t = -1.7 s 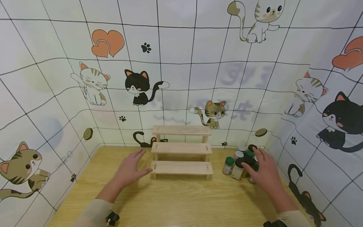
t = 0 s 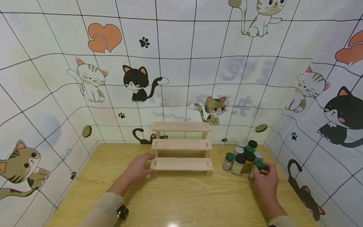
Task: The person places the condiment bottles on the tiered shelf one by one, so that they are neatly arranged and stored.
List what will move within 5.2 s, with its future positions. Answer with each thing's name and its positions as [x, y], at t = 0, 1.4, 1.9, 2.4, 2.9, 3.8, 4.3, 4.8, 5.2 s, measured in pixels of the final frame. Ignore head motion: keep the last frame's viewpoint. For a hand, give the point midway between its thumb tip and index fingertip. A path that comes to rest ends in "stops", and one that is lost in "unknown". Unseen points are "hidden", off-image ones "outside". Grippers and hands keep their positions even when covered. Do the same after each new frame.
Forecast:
small green-capped spice bottle: [256, 170] [214, 130] [195, 119] [176, 115] [164, 117] stops
right hand: [262, 165] [217, 125] [198, 114] [178, 111] [165, 112] [173, 115] [193, 127] [217, 138] [234, 147]

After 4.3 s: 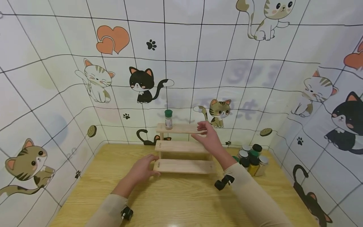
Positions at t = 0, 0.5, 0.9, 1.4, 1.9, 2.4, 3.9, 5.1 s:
silver-lidded jar of beige powder: [261, 165] [261, 165] [261, 165] [261, 165] [261, 165] [263, 165] [241, 139] [197, 121]
right hand: [197, 129] [221, 141] [238, 150] [261, 154] [265, 158] [264, 160] [243, 130] [199, 113]

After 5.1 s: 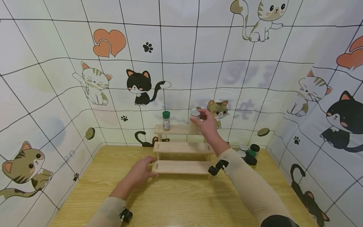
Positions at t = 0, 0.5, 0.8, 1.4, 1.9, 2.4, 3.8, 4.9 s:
silver-lidded jar of beige powder: [194, 122] [187, 122] stops
right hand: [196, 114] [189, 113] [188, 113] [188, 114] [190, 117] [199, 123] [248, 146] [253, 161]

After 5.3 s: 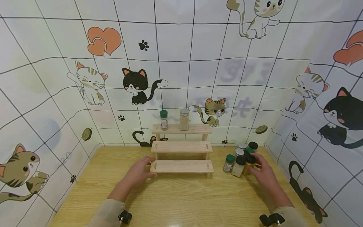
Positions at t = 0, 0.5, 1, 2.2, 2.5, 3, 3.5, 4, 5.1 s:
black-lidded jar of yellow powder: [249, 165] [252, 168] [257, 161] [235, 138] [225, 131] [210, 123] [203, 120] [199, 121] [199, 121]
right hand: [251, 160] [254, 161] [259, 155] [238, 132] [229, 124] [213, 116] [204, 114] [201, 114] [222, 128]

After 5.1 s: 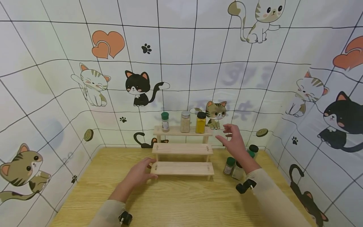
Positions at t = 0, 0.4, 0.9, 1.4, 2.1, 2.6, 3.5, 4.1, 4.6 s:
black-lidded jar of white powder: [238, 173] [238, 173] [238, 173] [238, 169] [238, 169] [243, 169] [232, 164] [211, 154] [193, 147]
right hand: [223, 131] [234, 142] [244, 154] [243, 162] [241, 164] [245, 164] [235, 157] [212, 148] [192, 142]

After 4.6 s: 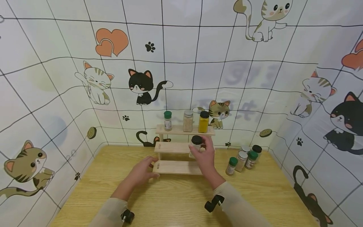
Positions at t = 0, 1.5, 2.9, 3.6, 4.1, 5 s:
black-lidded jar of white powder: [196, 147] [167, 139] stops
right hand: [195, 141] [166, 133] [190, 145] [230, 156] [235, 161] [233, 161]

